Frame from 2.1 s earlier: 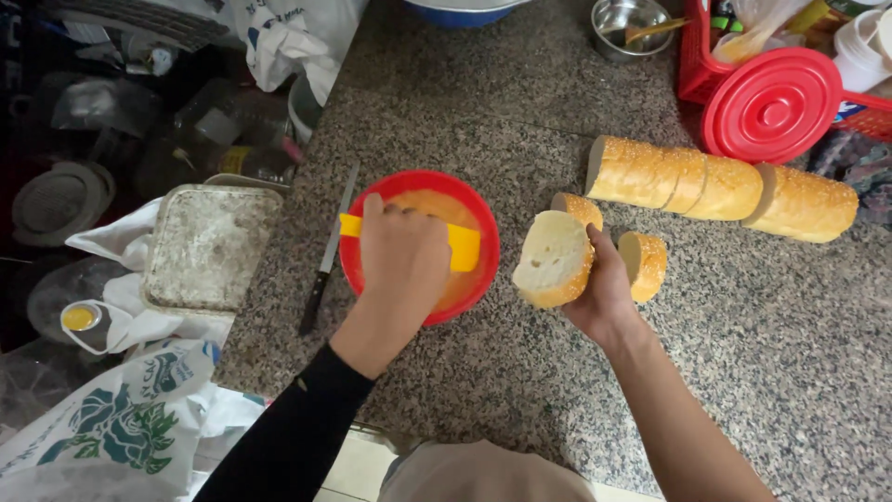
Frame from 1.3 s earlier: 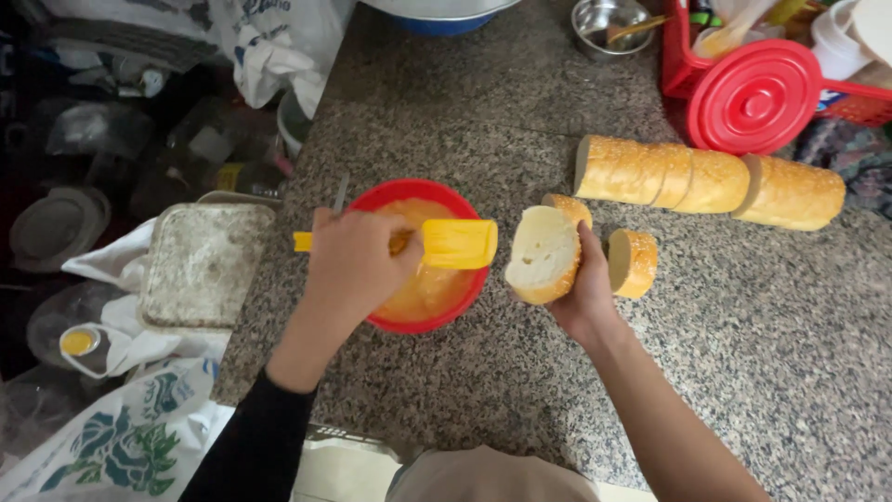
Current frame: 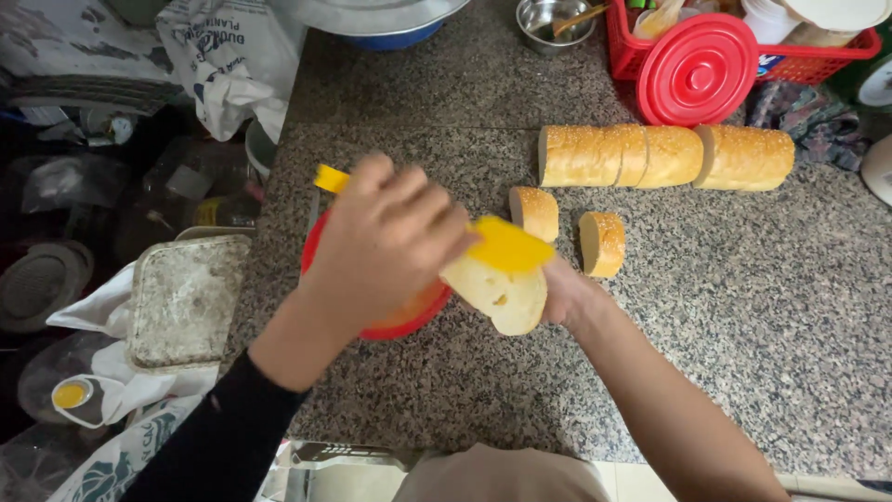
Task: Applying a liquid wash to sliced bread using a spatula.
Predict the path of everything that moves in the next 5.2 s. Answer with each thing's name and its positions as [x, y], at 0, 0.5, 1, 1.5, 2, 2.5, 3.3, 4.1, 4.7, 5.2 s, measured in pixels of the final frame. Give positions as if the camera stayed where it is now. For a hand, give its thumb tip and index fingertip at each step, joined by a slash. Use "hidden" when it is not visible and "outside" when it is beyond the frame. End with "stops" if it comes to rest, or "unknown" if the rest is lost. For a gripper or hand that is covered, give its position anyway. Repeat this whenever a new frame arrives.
yellow spatula: [449, 223] [446, 239] [472, 262] [461, 263] [500, 257] [501, 256] [448, 215] [374, 163] [392, 144] [380, 139]
sesame bread slice: [502, 286] [523, 283] [561, 267] [624, 268] [627, 313] [618, 310] [607, 306] stops
bread end piece: [534, 213] [534, 213] [534, 213] [534, 213] [534, 213] [534, 213] [534, 213] [481, 182] [470, 175] [470, 175]
sesame bread slice: [557, 156] [557, 156] [557, 156] [557, 156] [557, 156] [557, 156] [557, 156] [557, 156] [537, 145] [528, 145]
left hand: [476, 241]/[445, 230] [469, 241]/[443, 234] [491, 258]/[462, 252] [489, 262]/[464, 261] [523, 254]/[497, 256] [525, 252]/[500, 254] [469, 221]/[450, 211] [392, 169]/[373, 157] [411, 149]/[394, 139] [396, 142]/[379, 135]
right hand: [500, 228]/[468, 246] [537, 229]/[494, 236] [584, 211]/[533, 211] [652, 226]/[610, 221] [637, 282]/[629, 281] [624, 280]/[631, 280] [563, 215]/[596, 190] [461, 181]/[506, 147] [519, 158]/[547, 135] [501, 142]/[553, 112]

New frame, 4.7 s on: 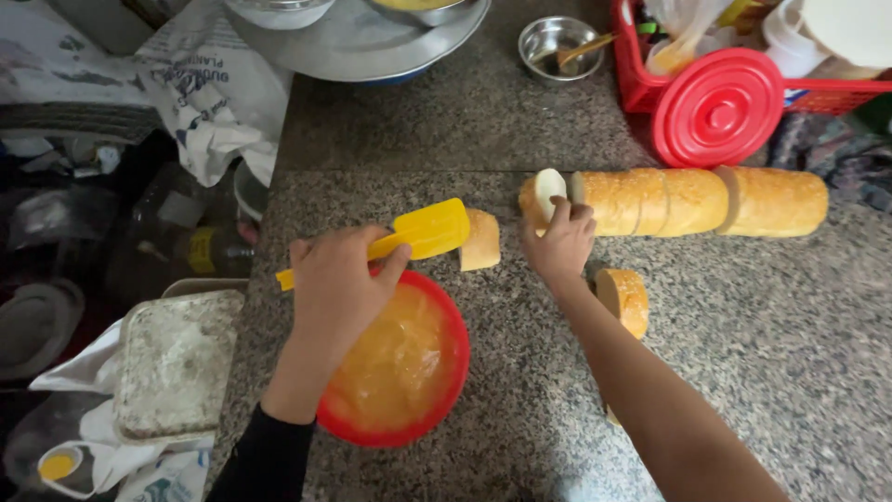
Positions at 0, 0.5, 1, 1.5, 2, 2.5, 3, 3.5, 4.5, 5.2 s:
yellow spatula: [383, 245] [369, 236] [332, 345] [370, 364] [359, 372] [419, 375] [386, 398] [389, 365] [366, 365] [353, 388]
sesame bread slice: [545, 199] [533, 193] [542, 276] [518, 338] [522, 342] [503, 370] [513, 388] [517, 394] [523, 348] [516, 342]
left hand: [405, 252]/[385, 238] [388, 241]/[369, 231] [352, 339]/[336, 340] [382, 363]/[384, 372] [366, 365]/[358, 367] [422, 399]/[417, 366] [402, 391]/[378, 383] [420, 366]/[394, 361] [379, 364]/[377, 373] [366, 390]/[356, 375]
right hand: [527, 222]/[556, 197] [506, 200]/[561, 167] [577, 239]/[531, 238] [546, 295]/[496, 300] [557, 302]/[512, 301] [542, 314]/[488, 316] [537, 319]/[489, 329] [537, 322]/[487, 337] [558, 309]/[512, 310] [559, 310]/[508, 306]

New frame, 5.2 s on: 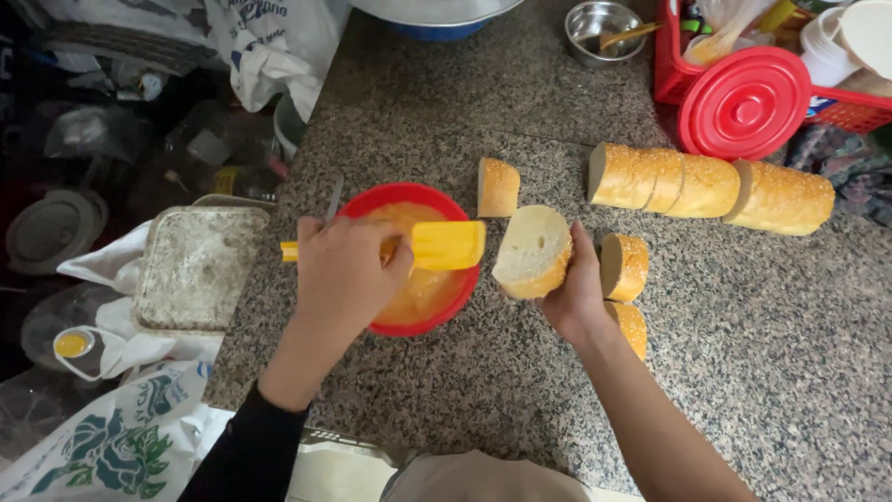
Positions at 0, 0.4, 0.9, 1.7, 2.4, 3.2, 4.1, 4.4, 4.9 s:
yellow spatula: [396, 247] [450, 261] [477, 227] [461, 219] [427, 270] [408, 259] [395, 244] [406, 245] [388, 240]
sesame bread slice: [534, 252] [545, 242] [517, 295] [531, 289] [567, 263] [533, 275] [528, 254] [533, 270] [526, 260]
left hand: [408, 248]/[399, 239] [450, 288]/[456, 255] [495, 242]/[473, 228] [491, 228]/[463, 226] [455, 273]/[431, 264] [427, 256]/[408, 252] [407, 244]/[399, 256] [417, 244]/[411, 253] [400, 240]/[392, 234]
right hand: [577, 226]/[531, 221] [586, 213]/[541, 205] [525, 232]/[490, 243] [545, 234]/[504, 246] [598, 212]/[547, 221] [528, 281]/[573, 252] [546, 239]/[548, 214] [571, 230]/[524, 234] [564, 222]/[520, 222]

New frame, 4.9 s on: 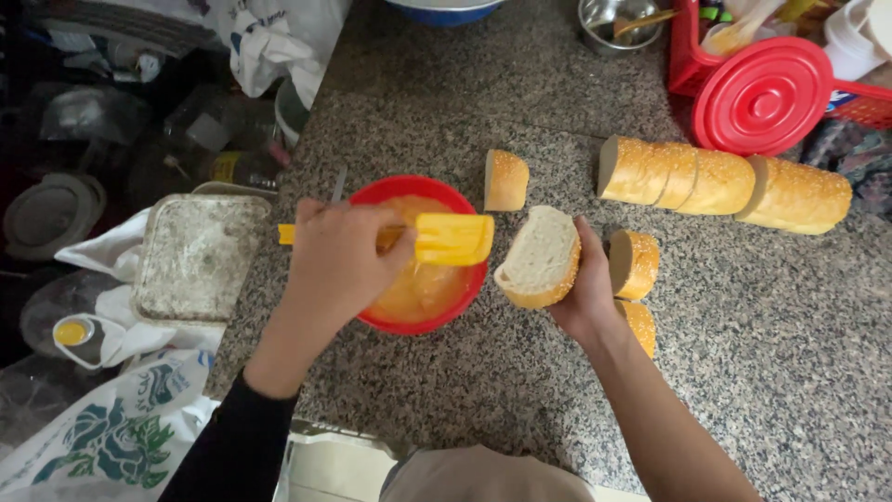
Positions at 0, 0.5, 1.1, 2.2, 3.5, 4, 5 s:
yellow spatula: [399, 237] [448, 244] [407, 223] [406, 239] [424, 261] [485, 240] [461, 264]
sesame bread slice: [539, 258] [533, 250] [540, 255] [543, 260] [556, 247] [520, 299] [565, 283]
left hand: [411, 237]/[403, 230] [448, 264]/[451, 230] [434, 223]/[416, 216] [420, 243]/[412, 248] [432, 278]/[429, 258] [510, 255]/[481, 242] [485, 265]/[460, 254]
right hand: [581, 220]/[534, 218] [580, 208]/[530, 205] [587, 211]/[540, 201] [581, 229]/[540, 227] [599, 217]/[551, 212] [533, 241]/[495, 247] [594, 236]/[546, 247]

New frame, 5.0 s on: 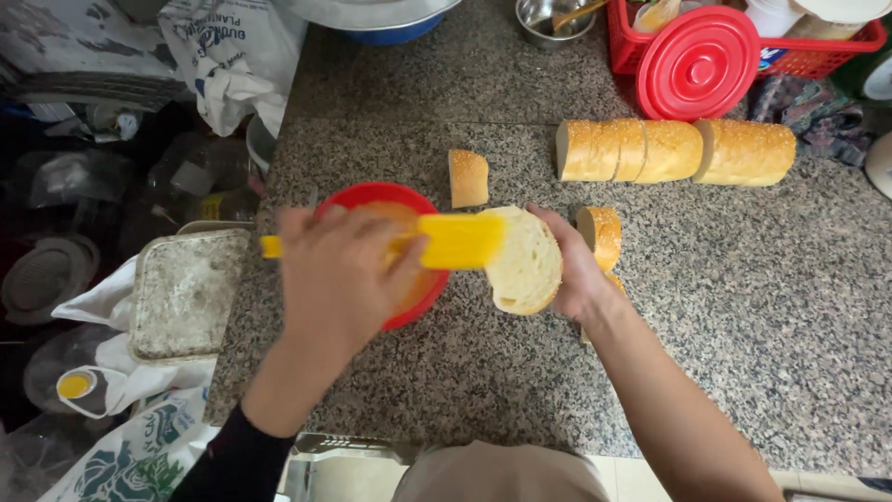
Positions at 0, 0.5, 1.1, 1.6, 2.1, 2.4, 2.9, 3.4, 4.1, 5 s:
yellow spatula: [397, 244] [463, 265] [517, 234] [529, 223] [531, 222] [523, 199] [478, 159] [434, 124] [346, 203] [364, 242]
sesame bread slice: [523, 259] [573, 252] [645, 253] [628, 242] [632, 243] stops
sesame bread slice: [574, 151] [574, 151] [574, 151] [574, 151] [574, 151] [574, 151] [574, 151] [546, 142] [523, 178] [499, 232]
left hand: [418, 242]/[396, 236] [482, 263]/[459, 260] [540, 229]/[509, 229] [551, 217]/[522, 218] [555, 217]/[527, 222] [546, 203]/[519, 198] [496, 170]/[475, 150] [444, 131]/[433, 119] [359, 191]/[348, 202] [369, 238]/[362, 248]
right hand: [533, 207]/[492, 225] [608, 207]/[572, 210] [684, 218]/[676, 215] [654, 205]/[649, 206] [657, 200]/[653, 198] [680, 175]/[676, 173] [574, 160]/[609, 136] [518, 142]/[576, 104] [550, 141]/[518, 137] [522, 187]/[483, 197]

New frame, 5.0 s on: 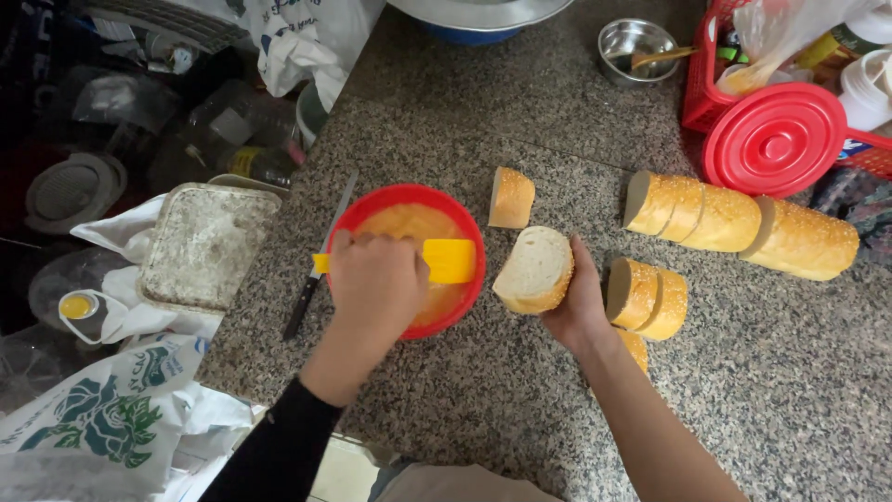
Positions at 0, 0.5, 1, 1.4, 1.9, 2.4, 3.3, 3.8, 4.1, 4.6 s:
yellow spatula: [407, 261] [464, 231] [444, 245] [469, 252] [435, 239] [454, 251] [409, 262] [437, 241] [465, 283] [503, 244]
sesame bread slice: [535, 271] [526, 275] [541, 278] [544, 287] [569, 277] [564, 279] [545, 275] [541, 261] [560, 259] [518, 314]
left hand: [414, 258]/[403, 266] [467, 248]/[465, 228] [459, 254]/[445, 237] [481, 248]/[459, 240] [462, 238]/[439, 233] [468, 244]/[446, 239] [417, 259]/[412, 268] [450, 250]/[439, 235] [458, 304]/[465, 273] [521, 258]/[494, 247]
right hand: [577, 239]/[532, 238] [575, 235]/[526, 233] [589, 238]/[542, 234] [593, 237]/[539, 233] [620, 237]/[560, 229] [611, 234]/[551, 231] [590, 249]/[541, 244] [594, 237]/[542, 227] [612, 236]/[564, 227] [535, 257]/[494, 269]

